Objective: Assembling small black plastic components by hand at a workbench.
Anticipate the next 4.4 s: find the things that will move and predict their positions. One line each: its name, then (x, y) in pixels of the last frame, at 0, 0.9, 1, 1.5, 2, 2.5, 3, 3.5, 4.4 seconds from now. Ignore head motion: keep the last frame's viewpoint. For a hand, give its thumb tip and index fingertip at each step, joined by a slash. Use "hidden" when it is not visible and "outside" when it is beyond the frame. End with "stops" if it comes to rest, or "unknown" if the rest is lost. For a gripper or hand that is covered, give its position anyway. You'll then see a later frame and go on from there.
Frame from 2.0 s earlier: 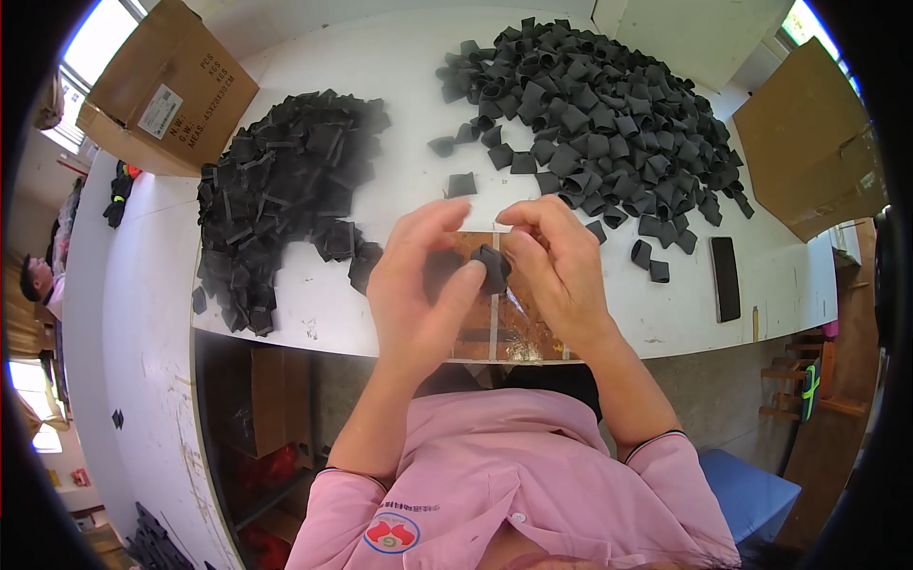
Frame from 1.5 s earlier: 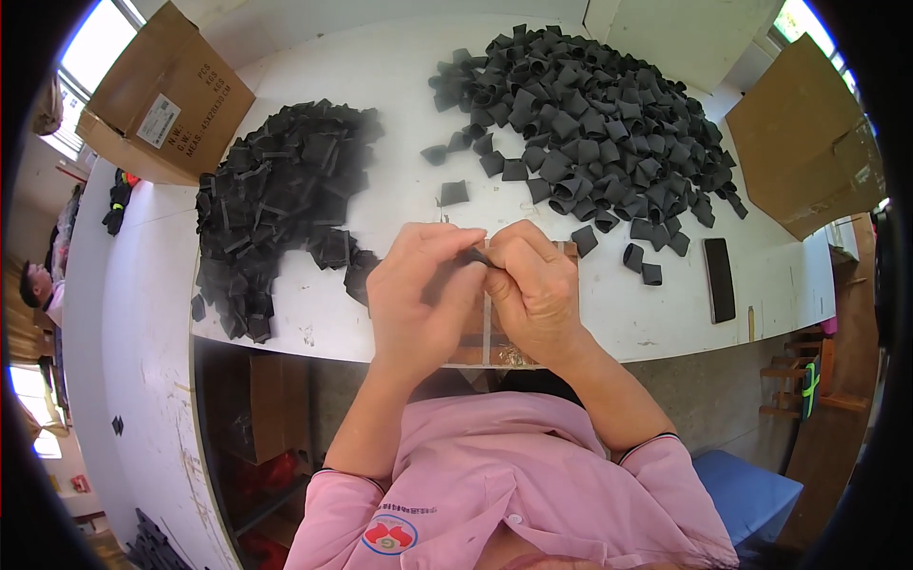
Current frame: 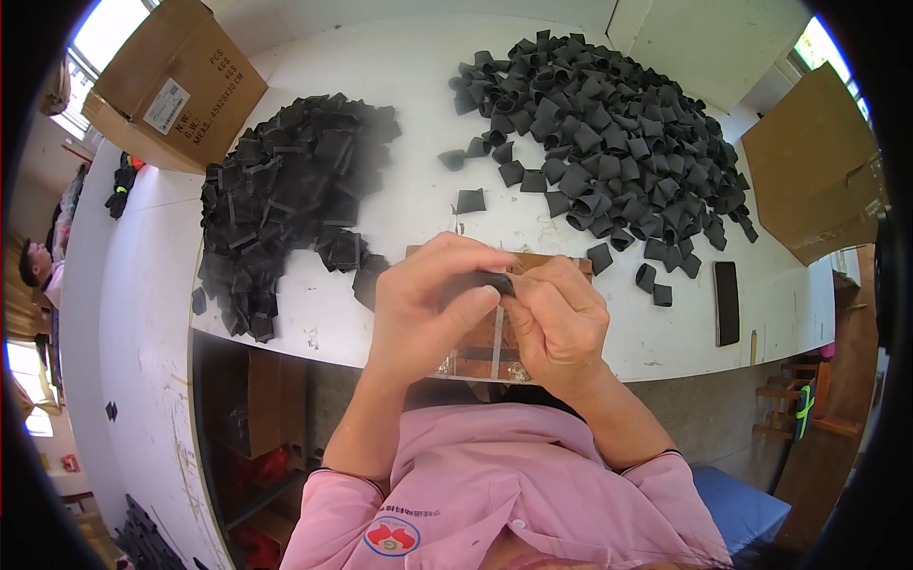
black fabric sleeve: (485, 284) (485, 282) (488, 281) (519, 293) hidden hidden hidden hidden hidden
black fabric sleeve: hidden hidden hidden hidden hidden hidden (503, 314) (499, 314) (485, 287)
left hand: (487, 284)/(503, 269) (473, 283)/(480, 281) (479, 288)/(485, 286) (473, 299)/(488, 282) (374, 254)/(373, 243) (353, 241)/(350, 240) (489, 321)/(490, 320) (480, 314)/(476, 295) (460, 279)/(457, 246)
right hand: (502, 295)/(510, 285) (503, 301)/(511, 288) (504, 297)/(513, 285) (507, 304)/(502, 288) (623, 181)/(586, 180) (532, 314)/(522, 320) (516, 331)/(522, 317) (520, 314)/(515, 316) (492, 272)/(495, 290)

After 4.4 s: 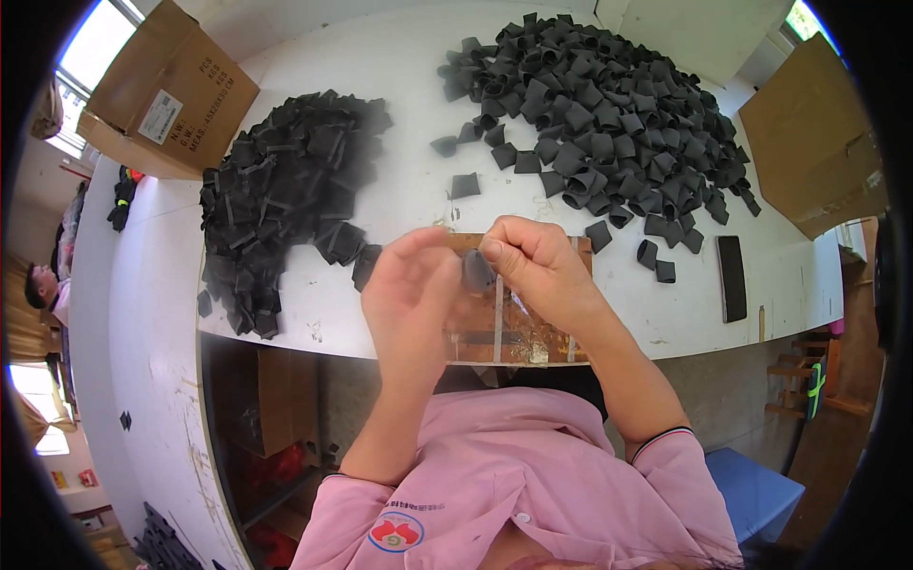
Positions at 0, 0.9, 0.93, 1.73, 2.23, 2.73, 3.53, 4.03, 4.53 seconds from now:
black fabric sleeve: (476, 269) (464, 275) (461, 276) (474, 267) (589, 150) hidden hidden hidden hidden
left hand: (449, 262)/(446, 230) (420, 265)/(429, 258) (418, 264)/(428, 257) (460, 272)/(455, 265) (381, 249)/(373, 239) (320, 250)/(314, 252) (449, 326)/(466, 327) (490, 336)/(486, 330) (484, 325)/(478, 303)
right hand: (483, 253)/(487, 272) (495, 291)/(503, 258) (489, 289)/(497, 256) (486, 274)/(494, 263) (595, 167)/(565, 175) (510, 297)/(497, 311) (512, 344)/(508, 319) (492, 356)/(507, 317) (511, 314)/(510, 318)

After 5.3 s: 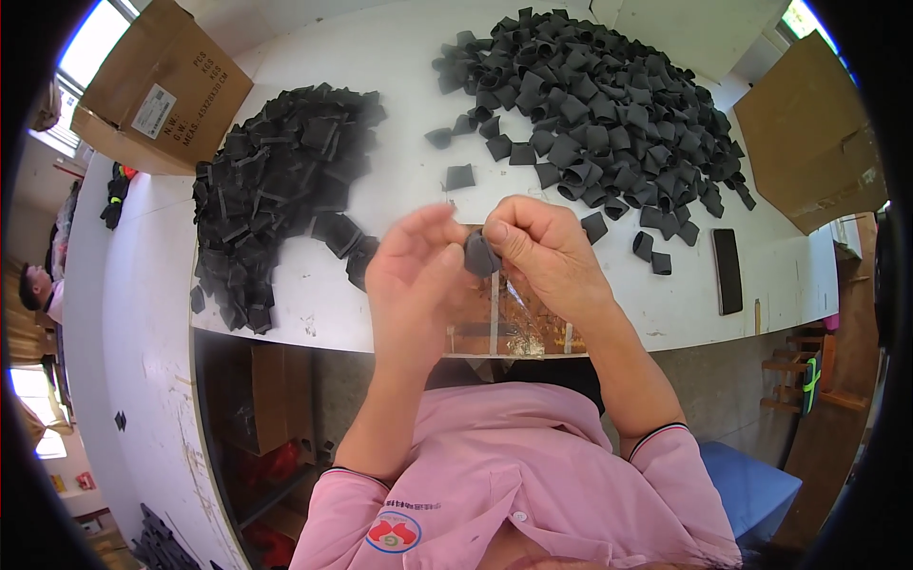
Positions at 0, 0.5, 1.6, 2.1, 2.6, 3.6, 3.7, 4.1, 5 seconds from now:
black fabric sleeve: (481, 255) (450, 244) hidden hidden hidden hidden hidden hidden hidden
black fabric sleeve: hidden hidden (338, 226) (429, 264) (482, 299) (474, 269) (460, 253) (480, 263) (454, 254)
left hand: (447, 239)/(442, 203) (398, 235)/(414, 234) (359, 236)/(349, 228) (401, 268)/(403, 268) (477, 312)/(478, 311) (425, 252)/(445, 223) (420, 256)/(443, 228) (468, 256)/(462, 215) (419, 255)/(429, 247)
right hand: (487, 230)/(485, 251) (478, 263)/(493, 238) (538, 256)/(522, 267) (477, 315)/(475, 302) (496, 318)/(500, 302) (495, 224)/(492, 257) (487, 221)/(488, 253) (496, 262)/(515, 227) (477, 267)/(488, 251)

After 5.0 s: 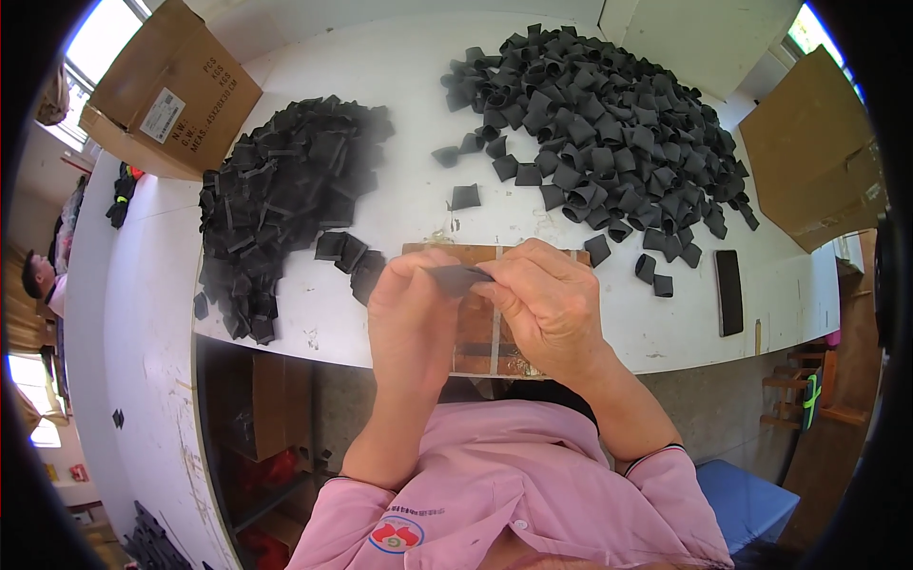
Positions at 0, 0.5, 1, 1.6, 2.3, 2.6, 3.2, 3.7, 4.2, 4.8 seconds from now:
black fabric sleeve: (456, 279) (604, 162) hidden hidden hidden hidden hidden hidden hidden hidden
black fabric sleeve: hidden hidden (333, 242) (460, 323) (477, 317) (476, 340) (463, 265) (483, 288) (447, 268) (467, 282)
left hand: (422, 280)/(433, 273) (424, 270)/(422, 265) (329, 257)/(330, 255) (457, 341)/(454, 343) (452, 321)/(445, 308) (456, 331)/(454, 310) (421, 266)/(442, 230) (467, 281)/(443, 227) (396, 265)/(418, 266) (427, 271)/(439, 274)
right hand: (478, 292)/(490, 278) (595, 191)/(566, 186) (530, 289)/(514, 306) (467, 334)/(470, 320) (493, 322)/(493, 308) (500, 326)/(485, 333) (480, 226)/(483, 267) (495, 260)/(507, 262) (473, 291)/(487, 265) (480, 287)/(492, 278)

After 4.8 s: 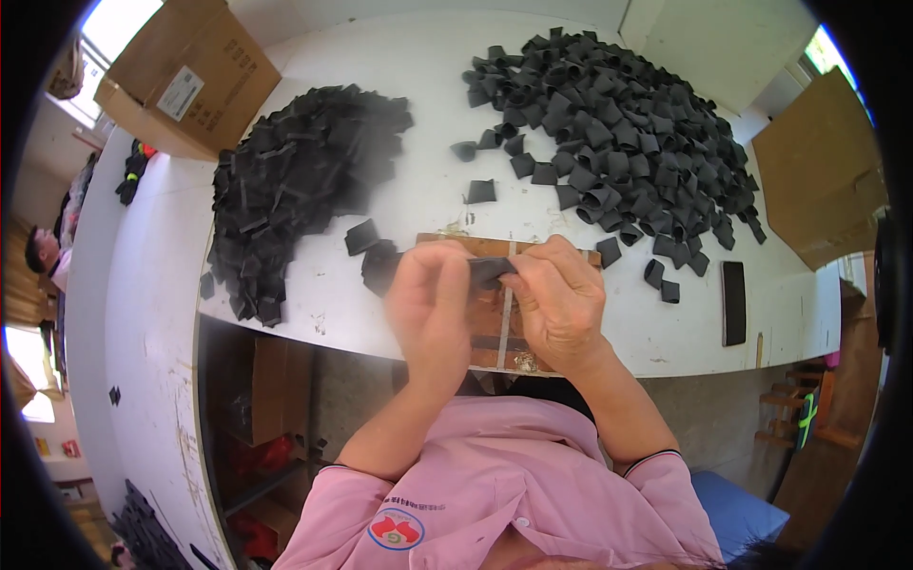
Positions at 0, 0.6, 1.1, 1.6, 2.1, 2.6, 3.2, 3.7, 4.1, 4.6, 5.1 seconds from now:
black fabric sleeve: hidden (368, 231) (498, 320) (543, 339) (510, 301) (508, 317) (499, 277) (499, 266) (509, 266) (493, 270) (475, 260)
left hand: (449, 257)/(460, 261) (363, 248)/(364, 238) (470, 331)/(472, 316) (514, 342)/(519, 330) (497, 322)/(495, 313) (484, 312)/(486, 291) (468, 259)/(480, 238) (486, 259)/(487, 246) (494, 257)/(493, 257) (481, 255)/(481, 258) (444, 254)/(458, 242)
right hand: (500, 276)/(512, 268) (534, 293)/(517, 304) (505, 325)/(517, 309) (547, 309)/(537, 321) (516, 324)/(525, 311) (525, 316)/(523, 325) (510, 247)/(507, 274) (490, 290)/(513, 259) (506, 275)/(511, 265) (497, 280)/(508, 267) (497, 287)/(513, 264)

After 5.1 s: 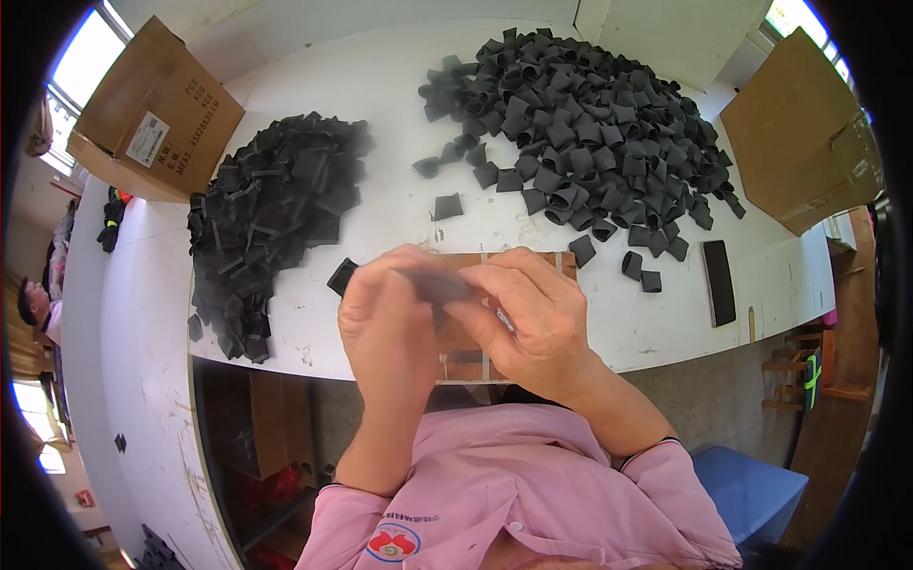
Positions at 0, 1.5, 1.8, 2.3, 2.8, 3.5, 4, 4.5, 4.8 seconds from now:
black fabric sleeve: (435, 285) (448, 282) (493, 294) (486, 323) (598, 136) hidden hidden hidden hidden
black fabric sleeve: hidden hidden hidden hidden hidden (439, 338) (481, 347) (480, 351) (476, 325)
black fabric sleeve: (344, 276) (344, 276) (344, 276) (344, 276) (344, 276) (343, 332) stops
left hand: (402, 283)/(416, 270) (431, 297)/(433, 281) (476, 343)/(460, 311) (482, 348)/(478, 350) (349, 283)/(342, 274) (434, 343)/(436, 336) (461, 341)/(462, 340) (464, 347)/(462, 342) (467, 340)/(467, 336)
right hand: (462, 307)/(474, 283) (469, 288)/(485, 285) (517, 300)/(507, 326) (496, 350)/(505, 333) (625, 160)/(621, 149) (464, 333)/(452, 335) (485, 336)/(483, 330) (480, 345)/(484, 331) (478, 350)/(487, 329)

